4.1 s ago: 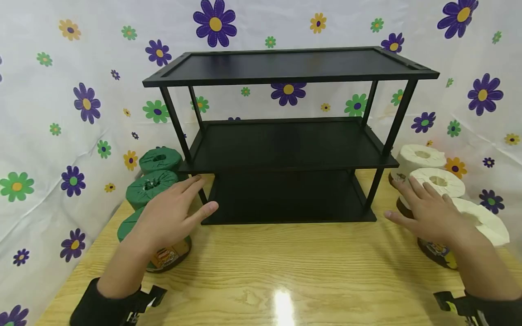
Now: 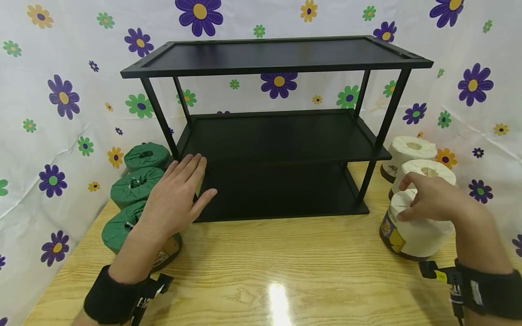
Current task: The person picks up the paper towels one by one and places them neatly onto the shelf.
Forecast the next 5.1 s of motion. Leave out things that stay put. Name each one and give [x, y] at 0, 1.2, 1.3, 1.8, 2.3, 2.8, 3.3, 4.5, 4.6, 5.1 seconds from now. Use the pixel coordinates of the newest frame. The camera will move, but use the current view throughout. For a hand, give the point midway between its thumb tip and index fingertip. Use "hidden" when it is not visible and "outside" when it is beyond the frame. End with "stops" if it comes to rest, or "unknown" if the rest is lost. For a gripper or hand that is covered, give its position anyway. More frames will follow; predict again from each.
white wrapped paper roll: [414, 226] [359, 225] [358, 226] [354, 230] [325, 235] [311, 238] stops
right hand: [381, 202] [343, 206] [345, 209] [333, 214] [305, 217] [295, 218] [316, 231] [313, 233] stops

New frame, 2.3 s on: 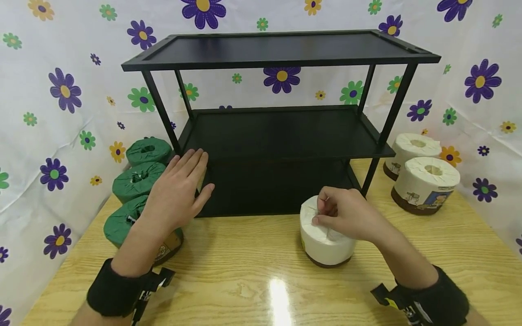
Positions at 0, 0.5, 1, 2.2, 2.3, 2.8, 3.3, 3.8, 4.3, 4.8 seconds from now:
white wrapped paper roll: [327, 233] [313, 235] [314, 234] [313, 234] [313, 234] [312, 234] stops
right hand: [307, 214] [297, 215] [318, 229] [315, 231] [315, 231] [313, 232] [311, 234] [308, 235] stops

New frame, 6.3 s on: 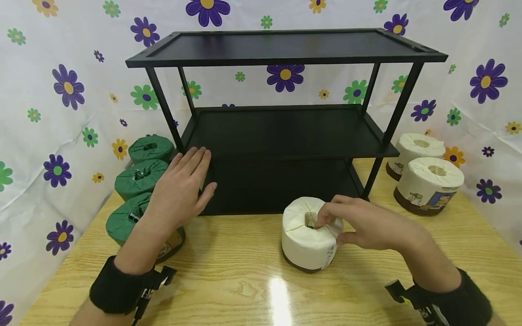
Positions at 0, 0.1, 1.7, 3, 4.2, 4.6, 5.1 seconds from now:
right hand: [316, 232] [316, 231] [303, 233] [294, 232] [304, 231] stops

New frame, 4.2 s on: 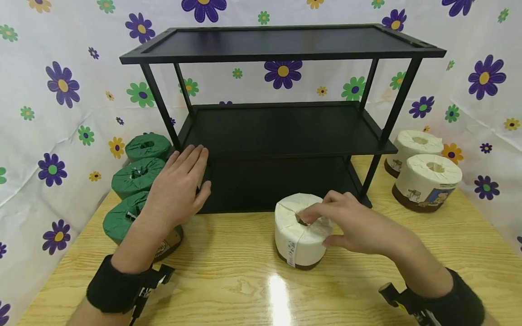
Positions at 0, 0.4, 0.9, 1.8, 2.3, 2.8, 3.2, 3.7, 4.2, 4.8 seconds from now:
right hand: [302, 229] [301, 229] [300, 229] [297, 232] [295, 233] [294, 233] [293, 232] [289, 229] stops

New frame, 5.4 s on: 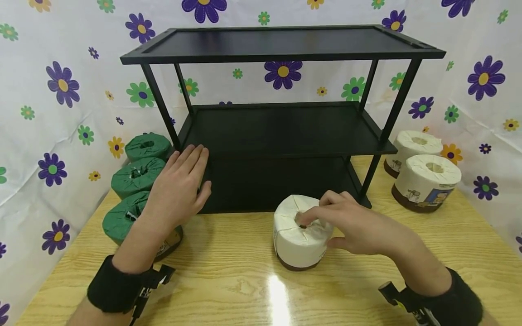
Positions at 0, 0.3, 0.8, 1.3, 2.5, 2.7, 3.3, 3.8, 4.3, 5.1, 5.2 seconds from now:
right hand: [303, 232] [302, 229] [301, 228] [299, 228] [294, 230] [294, 230] [291, 231] [287, 231] [292, 233] [304, 224] [304, 225]

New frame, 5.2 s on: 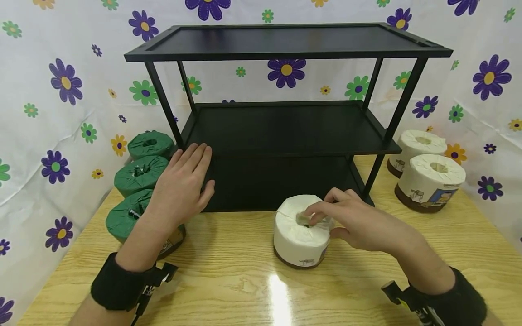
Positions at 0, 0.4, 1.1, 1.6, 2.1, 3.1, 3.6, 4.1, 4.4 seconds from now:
white wrapped paper roll: [302, 232] [304, 231] [305, 232] [306, 232] [306, 232] [306, 231] [309, 229] [318, 209] [323, 189]
right hand: [307, 224] [306, 224] [304, 225] [302, 224] [299, 224] [303, 234] [305, 230] [315, 206] [319, 188]

